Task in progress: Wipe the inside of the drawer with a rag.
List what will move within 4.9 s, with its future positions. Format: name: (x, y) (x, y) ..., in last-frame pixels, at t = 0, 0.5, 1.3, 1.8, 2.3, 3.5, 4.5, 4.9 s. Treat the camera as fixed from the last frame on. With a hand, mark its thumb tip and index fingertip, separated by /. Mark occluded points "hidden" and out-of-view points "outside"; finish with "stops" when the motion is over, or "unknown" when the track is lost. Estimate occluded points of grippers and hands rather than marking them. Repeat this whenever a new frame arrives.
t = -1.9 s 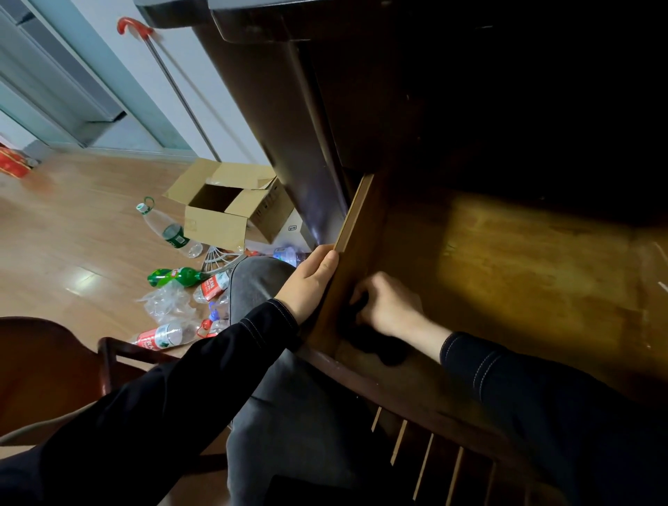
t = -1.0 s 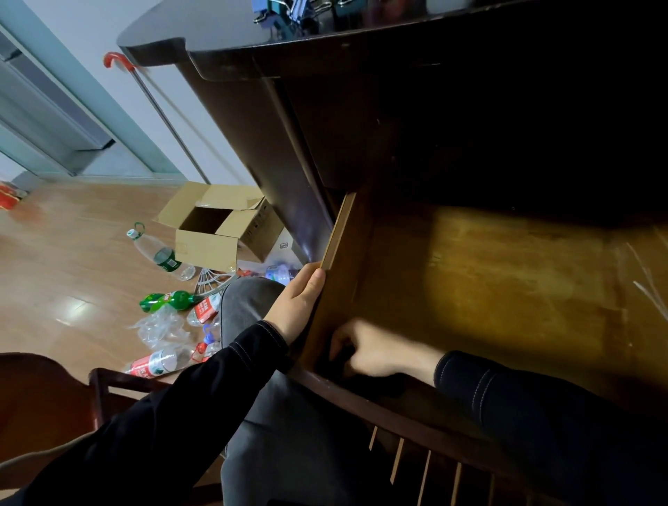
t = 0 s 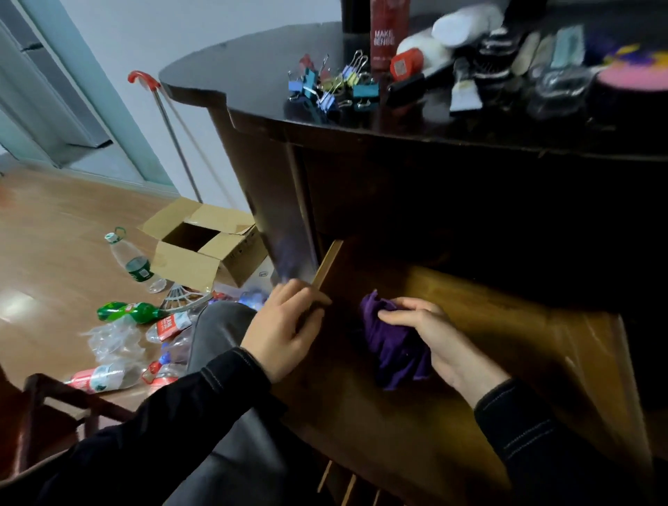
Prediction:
purple rag: (392, 342) (456, 343) (448, 344) (531, 326) (554, 321) hidden (544, 312) (549, 310)
left hand: (321, 310)/(330, 300) (451, 320)/(448, 309) (451, 323)/(446, 311) (531, 316)/(518, 296) (547, 326)/(545, 314) (556, 294)/(558, 294) (549, 313)/(545, 301) (549, 311)/(545, 305)
right hand: (376, 318)/(373, 313) (469, 306)/(463, 301) (608, 347)/(612, 324) stops

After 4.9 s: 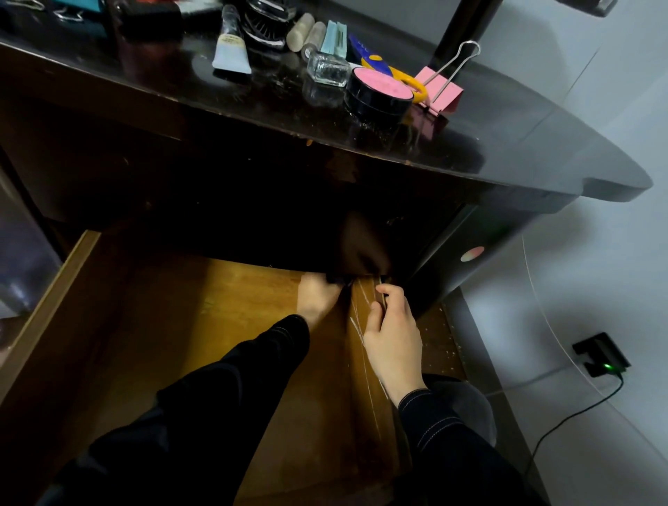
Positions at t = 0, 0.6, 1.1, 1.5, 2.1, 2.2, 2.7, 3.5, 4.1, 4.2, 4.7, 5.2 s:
purple rag: (338, 281) (340, 282) (342, 284) (339, 290) (349, 286) (338, 293) (346, 288) (347, 286) (337, 299) (345, 293) (357, 288) (343, 301)
left hand: (339, 282)/(335, 276) (337, 262)/(337, 261) (338, 287)/(338, 277) (339, 301)/(342, 287) (350, 298)/(355, 287) (341, 308)/(346, 297) (350, 299)/(349, 290) (363, 295)/(360, 291) (359, 310)/(353, 306) (363, 305)/(360, 299) (369, 297)/(369, 292) (363, 312)/(364, 298)
right hand: (375, 305)/(378, 289) (376, 303)/(378, 289) (376, 304)/(378, 288) (375, 305)/(377, 290) (375, 304)/(378, 289) (375, 304)/(378, 289) (374, 304)/(377, 289) (384, 302)/(378, 287) (394, 303)/(383, 297) stops

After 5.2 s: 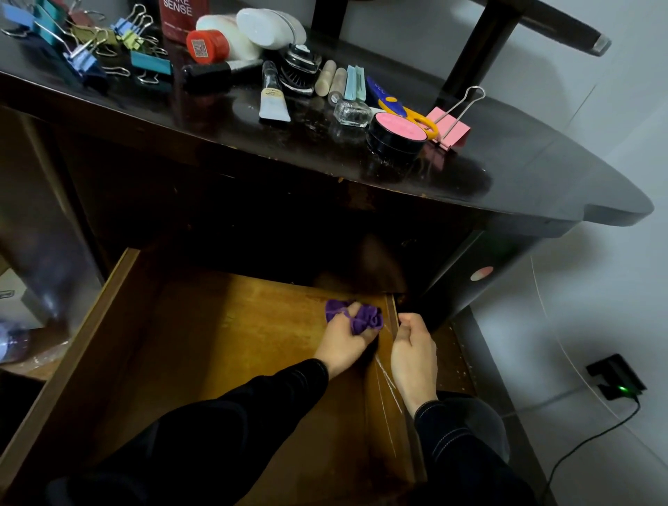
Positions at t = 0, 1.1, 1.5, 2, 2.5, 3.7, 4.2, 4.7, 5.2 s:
purple rag: (357, 317) (354, 305) (352, 355) (357, 312) (356, 413) (352, 337) (371, 330) (364, 351) (352, 374)
left hand: (377, 329)/(376, 315) (347, 303)/(345, 297) (340, 375)/(351, 367) (345, 316)/(351, 302) (336, 420)/(362, 415) (362, 340)/(360, 327) (377, 337)/(383, 331) (369, 353)/(373, 351) (360, 375)/(369, 370)

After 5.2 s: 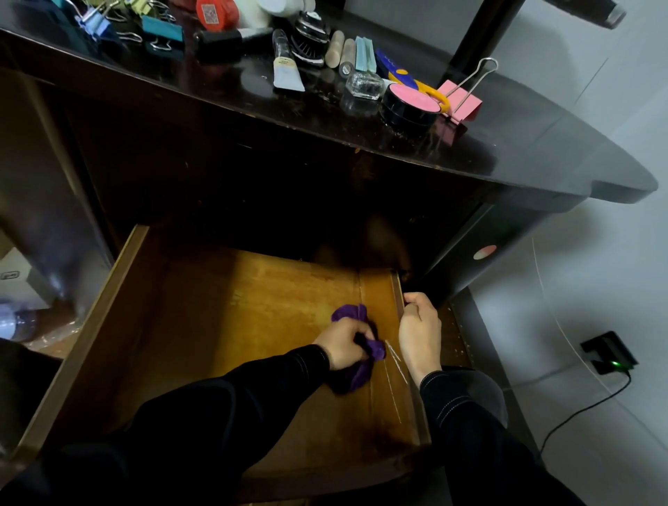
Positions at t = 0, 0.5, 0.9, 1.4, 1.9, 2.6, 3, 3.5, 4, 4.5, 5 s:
purple rag: (358, 348) (370, 355) (372, 356) (375, 362) (368, 378) (375, 393) (376, 382) (381, 385) (390, 422) (387, 432) (347, 319)
left hand: (366, 350)/(374, 344) (375, 346)/(383, 341) (378, 348)/(386, 342) (385, 350)/(390, 346) (376, 373)/(379, 361) (391, 378)/(388, 375) (392, 376)/(384, 375) (397, 392)/(388, 386) (404, 419)/(394, 415) (394, 438)/(390, 429) (365, 331)/(361, 316)

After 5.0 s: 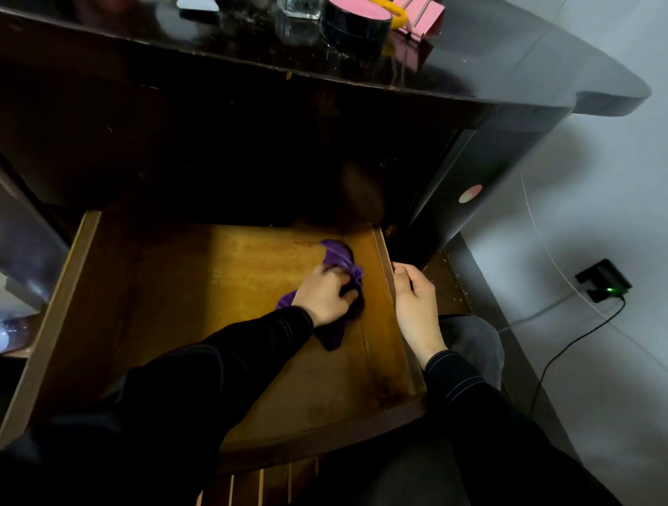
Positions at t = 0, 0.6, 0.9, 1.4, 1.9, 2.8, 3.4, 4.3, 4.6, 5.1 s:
purple rag: (336, 282) (335, 302) (332, 277) (336, 317) (324, 312) (313, 304) (349, 353) (341, 276) (339, 305) (348, 331)
left hand: (355, 291)/(350, 277) (345, 311)/(346, 294) (339, 298)/(345, 281) (349, 323)/(351, 299) (355, 314)/(357, 295) (349, 316)/(361, 304) (393, 382)/(382, 367) (343, 243)/(330, 237) (348, 333)/(353, 310) (350, 309)/(362, 305)

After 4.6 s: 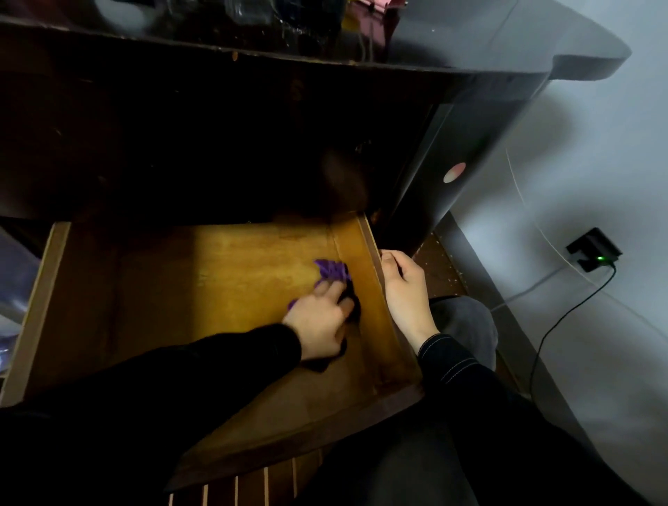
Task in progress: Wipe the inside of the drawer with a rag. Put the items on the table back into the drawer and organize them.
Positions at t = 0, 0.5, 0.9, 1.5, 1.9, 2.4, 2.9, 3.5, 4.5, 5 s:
purple rag: (330, 297) (337, 320) (372, 204) outside outside stops
left hand: (341, 325)/(345, 300) (339, 301)/(350, 296) (374, 152)/(373, 129) (309, 13)/(291, 15) (305, 23)/(285, 22) outside outside unknown
right hand: (388, 251)/(371, 251) (382, 251)/(376, 243) (357, 215)/(372, 116) outside (456, 6)/outside outside outside outside outside unknown

